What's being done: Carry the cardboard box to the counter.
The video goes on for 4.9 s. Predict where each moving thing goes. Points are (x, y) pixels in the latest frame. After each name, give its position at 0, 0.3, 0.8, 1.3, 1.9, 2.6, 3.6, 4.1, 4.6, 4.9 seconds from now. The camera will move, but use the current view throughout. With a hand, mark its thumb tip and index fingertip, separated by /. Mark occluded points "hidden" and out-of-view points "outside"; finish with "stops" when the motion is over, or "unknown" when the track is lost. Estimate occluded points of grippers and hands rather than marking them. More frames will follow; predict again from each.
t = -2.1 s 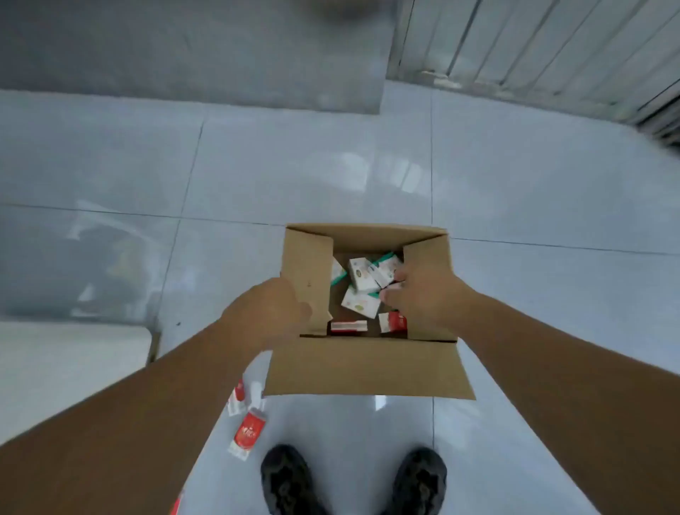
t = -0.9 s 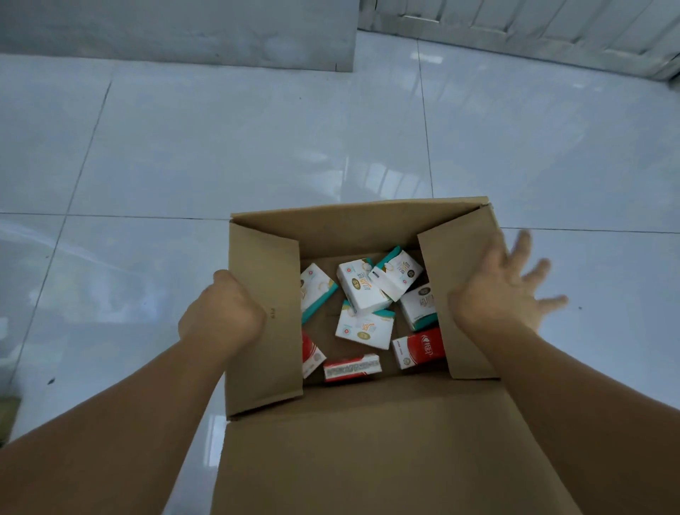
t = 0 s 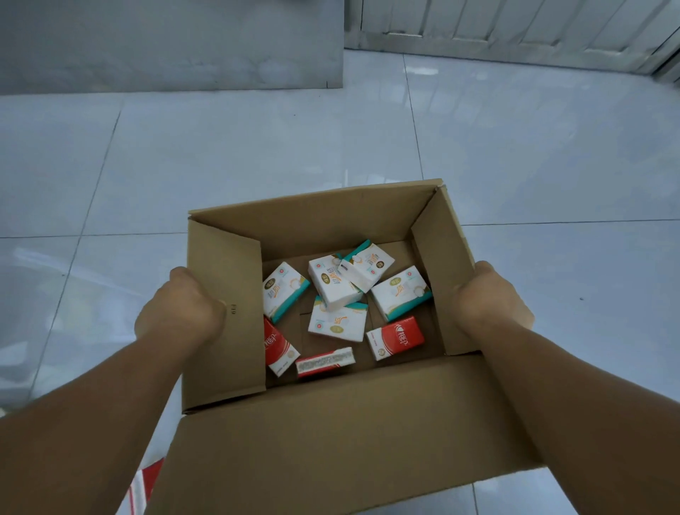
open cardboard box: (340, 334) (339, 316) (334, 252) hidden hidden hidden hidden hidden hidden hidden
white and teal tissue pack: (334, 281) (333, 259) (315, 170) hidden hidden hidden hidden hidden hidden hidden
white and teal tissue pack: (283, 291) (277, 269) (227, 185) hidden hidden hidden hidden hidden hidden hidden
white and teal tissue pack: (338, 320) (337, 301) (323, 232) hidden hidden hidden hidden hidden hidden hidden
white and teal tissue pack: (367, 265) (369, 241) (369, 142) hidden hidden hidden hidden hidden hidden hidden
white and teal tissue pack: (401, 293) (407, 271) (435, 176) hidden hidden hidden hidden hidden hidden hidden
red tissue pack: (325, 362) (323, 347) (302, 300) hidden hidden hidden hidden hidden hidden hidden
red tissue pack: (278, 348) (272, 332) (218, 282) hidden hidden hidden hidden hidden hidden hidden
red tissue pack: (395, 338) (400, 320) (421, 258) hidden hidden hidden hidden hidden hidden hidden
left hand: (217, 301)/(188, 287) (204, 279)/(171, 266) (90, 176)/(36, 160) unknown
right hand: (469, 295)/(475, 279) (479, 268)/(487, 254) (541, 162)/(560, 141) unknown

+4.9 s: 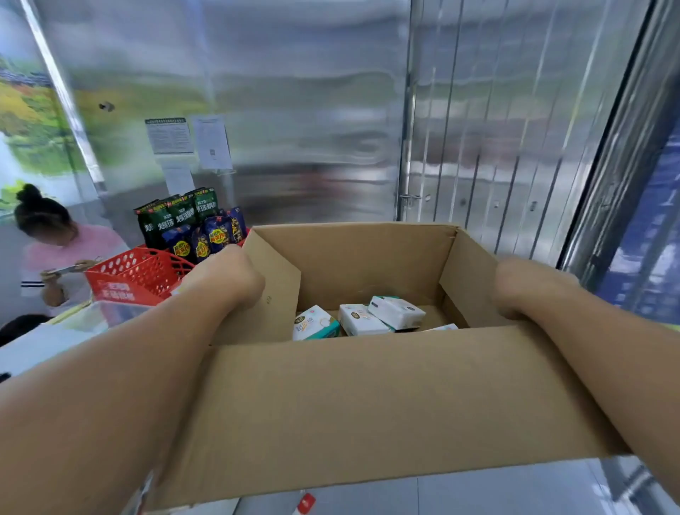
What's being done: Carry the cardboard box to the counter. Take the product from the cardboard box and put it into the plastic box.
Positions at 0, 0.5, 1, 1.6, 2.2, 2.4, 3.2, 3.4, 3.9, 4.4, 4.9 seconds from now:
open cardboard box: (372, 345) (408, 507) outside outside (304, 334) (290, 308) (298, 295) (288, 299) (272, 319) (251, 340) (222, 349)
white and teal tissue pack: (363, 321) (391, 448) outside (224, 514) (274, 325) (266, 300) (296, 301) (282, 324) (280, 356) (234, 328) (119, 301)
white and teal tissue pack: (314, 325) (315, 459) outside outside (238, 352) (230, 320) (269, 305) (260, 308) (248, 335) (228, 369) (205, 384)
white and teal tissue pack: hidden hidden hidden hidden hidden hidden (308, 310) (299, 313) (287, 335) (260, 362) hidden
white and teal tissue pack: (396, 312) (451, 455) outside (277, 492) (301, 301) (290, 280) (315, 284) (310, 290) (298, 305) (284, 323) (254, 331)
white and teal tissue pack: (443, 328) (492, 420) outside (360, 483) (334, 300) (320, 280) (334, 292) (325, 297) hidden hidden hidden
red tissue pack: hidden hidden hidden hidden hidden hidden (278, 330) (271, 334) (261, 364) (228, 398) hidden
left hand: (249, 276)/(239, 270) (218, 363)/(210, 347) outside outside (146, 338)/(121, 326) (147, 295)/(129, 292) (226, 291)/(215, 281) (218, 295)/(210, 286) (196, 331)/(183, 311) (174, 375)/(158, 346) (155, 415)/(148, 361)
right hand: (517, 301)/(506, 295) (679, 461)/(656, 431) outside/(678, 476) (432, 371)/(426, 373) (362, 256)/(361, 252) (349, 246)/(347, 243) (272, 309)/(266, 296) (266, 324)/(266, 313) (267, 361)/(261, 350) (226, 332)/(212, 333) (130, 311)/(100, 291)

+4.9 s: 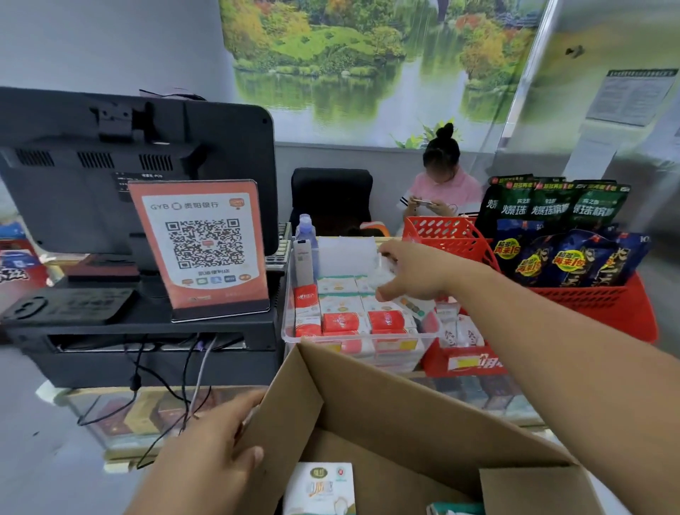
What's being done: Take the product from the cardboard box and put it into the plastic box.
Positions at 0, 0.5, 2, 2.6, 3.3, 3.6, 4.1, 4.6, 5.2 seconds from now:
open cardboard box: (388, 467) (371, 398) (368, 505) (364, 482) (390, 415) (391, 421) (398, 460) (381, 491) (325, 481)
white and teal tissue pack: (385, 272) (361, 281) (378, 273) stops
white and teal tissue pack: (321, 491) (324, 426) (331, 461) (415, 318) (376, 289) (375, 291) (386, 295) stops
white and teal tissue pack: hidden hidden outside outside (364, 463) (368, 471) outside outside (383, 413)
white and teal tissue pack: (455, 510) hidden outside outside (430, 451) (437, 459) outside outside outside
red tissue pack: hidden hidden outside outside (323, 461) (326, 471) outside outside outside
left hand: (267, 444)/(298, 389) (293, 394)/(295, 335) (308, 401)/(341, 351) (296, 393)/(335, 338) (338, 368)/(354, 324) (336, 370)/(352, 328) (336, 385)/(361, 334) (322, 401)/(350, 349) (262, 410)/(286, 358)
right hand: (373, 295)/(376, 251) (368, 289)/(356, 263) (344, 502)/(345, 431) (431, 348)/(421, 316) (392, 297)/(385, 273) (389, 295)/(384, 282) (368, 431)/(392, 432) outside/(331, 462) (364, 399)/(325, 360)

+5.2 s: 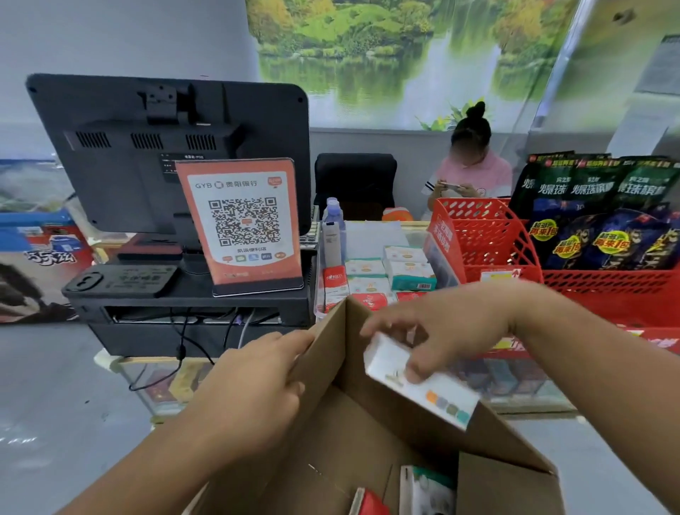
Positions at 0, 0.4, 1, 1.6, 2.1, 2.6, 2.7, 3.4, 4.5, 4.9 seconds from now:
open cardboard box: (367, 441) (383, 418) (369, 399) (403, 468) (427, 483) (453, 486) (454, 483) (422, 454) (391, 446) (448, 469)
white and teal tissue pack: (421, 382) (375, 247) (359, 262) (367, 258) stops
white and teal tissue pack: (427, 492) (430, 453) (416, 410) (472, 471) (441, 490) (445, 472) (434, 464) (417, 259) (383, 276) (383, 276)
white and teal tissue pack: hidden hidden hidden outside outside outside outside outside (452, 504) outside
red tissue pack: (370, 503) hidden hidden outside outside outside outside outside (406, 499) outside
left hand: (305, 375)/(327, 328) (311, 386)/(324, 328) (306, 379)/(305, 323) (330, 384)/(339, 329) (363, 379)/(377, 325) (389, 374)/(399, 316) (387, 371)/(396, 312) (351, 363)/(362, 303) (326, 358)/(338, 308) (382, 358)/(395, 307)
right hand: (404, 367)/(363, 331) (374, 259)/(370, 226) (371, 262)/(361, 248) (383, 308)/(395, 313) outside/(423, 458) (437, 494)/(413, 428) (425, 488)/(404, 425) (405, 269)/(392, 214) (371, 250)/(376, 257) (441, 435)/(464, 426)

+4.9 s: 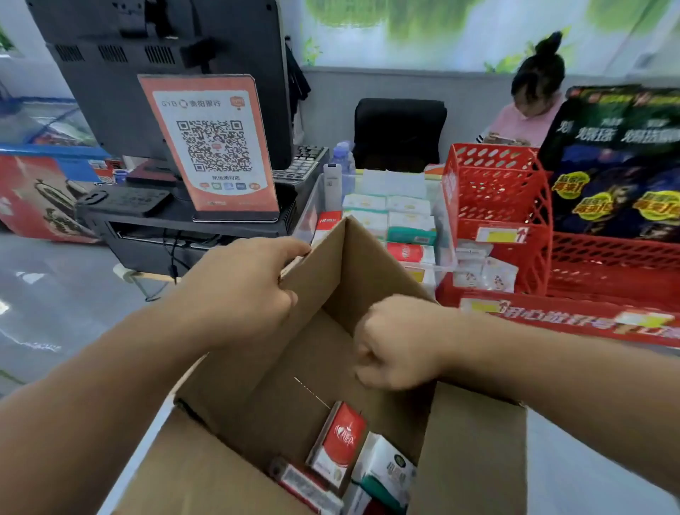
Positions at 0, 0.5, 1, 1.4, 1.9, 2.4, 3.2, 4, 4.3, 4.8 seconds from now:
open cardboard box: (340, 393) (370, 400) (361, 399) (308, 388) (279, 350) (295, 308) (306, 353) (301, 380) (272, 375) (255, 356)
white and teal tissue pack: (384, 470) (383, 474) (382, 407) (342, 391) (377, 183) (402, 218) hidden (396, 193) stops
red tissue pack: (305, 487) (337, 505) (325, 504) (250, 489) hidden hidden (264, 430) (276, 450) (314, 402) (384, 203)
red tissue pack: (337, 443) (365, 453) (354, 453) (309, 454) (319, 421) (329, 358) (348, 421) (333, 489) hidden hidden
red tissue pack: (361, 503) outside (379, 513) hidden hidden hidden (321, 448) (309, 455) (305, 458) hidden
left hand: (298, 283)/(323, 236) (328, 287)/(356, 238) (320, 287)/(349, 240) (265, 273)/(300, 230) (240, 256)/(271, 212) (252, 258)/(278, 195) (261, 260)/(288, 221) (267, 275)/(298, 227) (244, 282)/(273, 236) (216, 279)/(240, 228)
right hand: (353, 367)/(384, 365) (390, 482)/(405, 452) (383, 434)/(394, 399) (338, 420)/(334, 365) (364, 181)/(373, 152) (396, 220)/(396, 198) (358, 203)/(377, 221) (282, 449)/(297, 429) (321, 378)/(326, 385) (388, 197)/(389, 193)

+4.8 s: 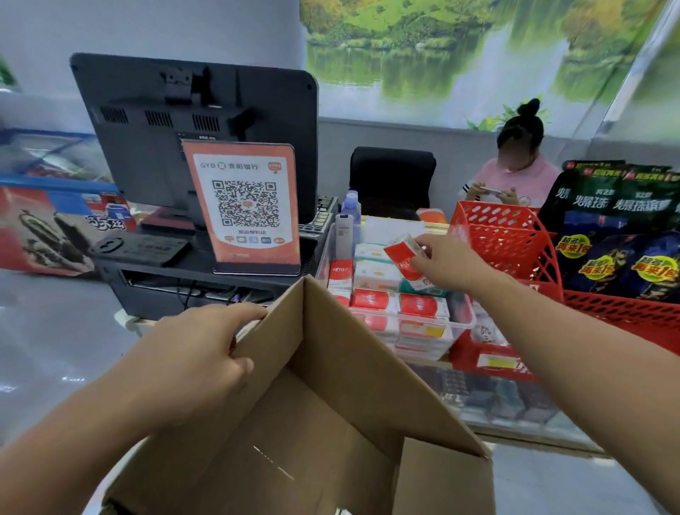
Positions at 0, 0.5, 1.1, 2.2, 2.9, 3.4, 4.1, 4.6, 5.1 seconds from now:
open cardboard box: (303, 435) (292, 412) (321, 448) (323, 451) (316, 420) (316, 417) (362, 465) (396, 470) (362, 478)
red tissue pack: (409, 262) (342, 260) (347, 265) stops
red tissue pack: hidden hidden outside (354, 502) (431, 260) (413, 299) (468, 318) stops
left hand: (260, 349)/(286, 295) (247, 340)/(264, 287) (274, 346)/(297, 301) (310, 316)/(351, 272) (292, 318)/(322, 261) (275, 326)/(303, 264) (327, 337)/(355, 274) (366, 337)/(398, 276) (336, 346)/(364, 282)
right hand: (411, 256)/(410, 251) (344, 256)/(354, 261) (342, 280)/(355, 294) outside/(372, 497) (418, 247)/(431, 236) (411, 304)/(415, 294) (370, 429)/(398, 434) outside outside/(323, 488)

